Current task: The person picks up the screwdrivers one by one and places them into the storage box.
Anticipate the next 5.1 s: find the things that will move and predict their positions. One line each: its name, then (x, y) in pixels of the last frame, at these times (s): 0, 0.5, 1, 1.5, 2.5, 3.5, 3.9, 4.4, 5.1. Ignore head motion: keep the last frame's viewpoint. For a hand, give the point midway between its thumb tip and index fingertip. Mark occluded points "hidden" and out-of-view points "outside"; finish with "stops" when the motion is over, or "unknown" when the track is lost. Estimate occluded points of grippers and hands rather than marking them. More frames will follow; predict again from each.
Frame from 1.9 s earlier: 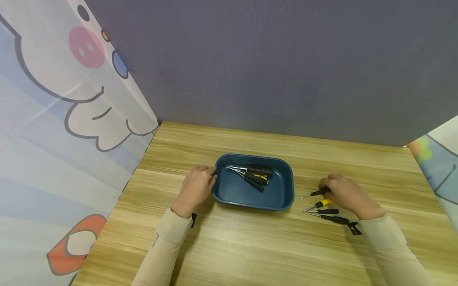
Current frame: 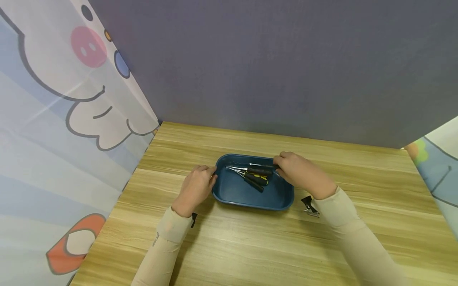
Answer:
black screwdriver: (269, 166) (247, 169) stops
right hand: (278, 171) (255, 174) (256, 169) (258, 166) (281, 174) (327, 202) (329, 208) (328, 207) (333, 204)

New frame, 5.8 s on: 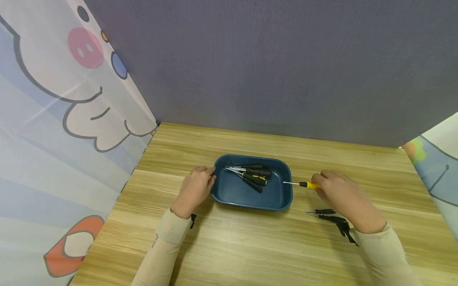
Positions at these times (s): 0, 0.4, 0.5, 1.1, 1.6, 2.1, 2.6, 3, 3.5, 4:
yellow-handled screwdriver: (307, 184) (282, 174) (275, 172) (247, 167) (242, 174) (241, 178) (236, 192) stops
right hand: (319, 191) (293, 180) (287, 177) (255, 172) (248, 177) (247, 181) (252, 181) (259, 180) (276, 185) (301, 191)

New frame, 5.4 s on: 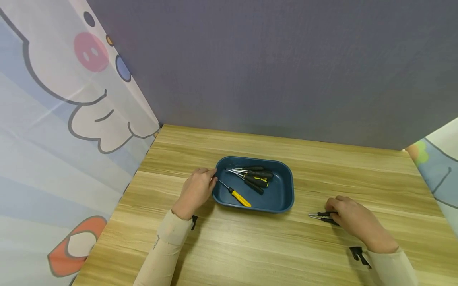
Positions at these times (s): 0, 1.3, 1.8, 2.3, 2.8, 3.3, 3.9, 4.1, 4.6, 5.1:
small black screwdriver: (323, 214) (320, 204) (304, 189) (278, 175) (256, 166) (249, 167) stops
right hand: (333, 220) (330, 211) (313, 194) (286, 180) (263, 169) (254, 169) (254, 170) (256, 171) (267, 174) (285, 184)

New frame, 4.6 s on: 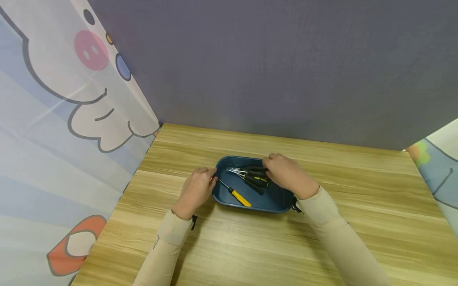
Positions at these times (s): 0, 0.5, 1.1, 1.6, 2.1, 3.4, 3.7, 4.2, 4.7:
black screwdriver with contoured handle: (332, 222) (332, 222) (332, 222) (332, 222) (329, 222) (328, 215) (325, 208) (308, 194) (285, 183)
right hand: (268, 174) (285, 184) (320, 206) (338, 226) (341, 233) (337, 224) (333, 217) (318, 201) (294, 190)

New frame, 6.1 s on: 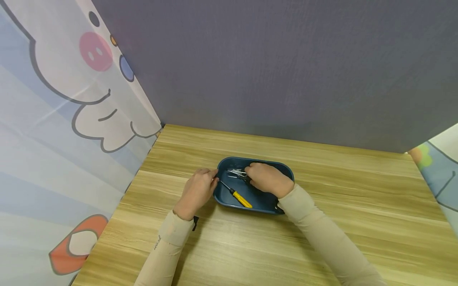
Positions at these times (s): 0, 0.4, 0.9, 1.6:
black screwdriver with contoured handle: (247, 179) (245, 182) (237, 191) (237, 191)

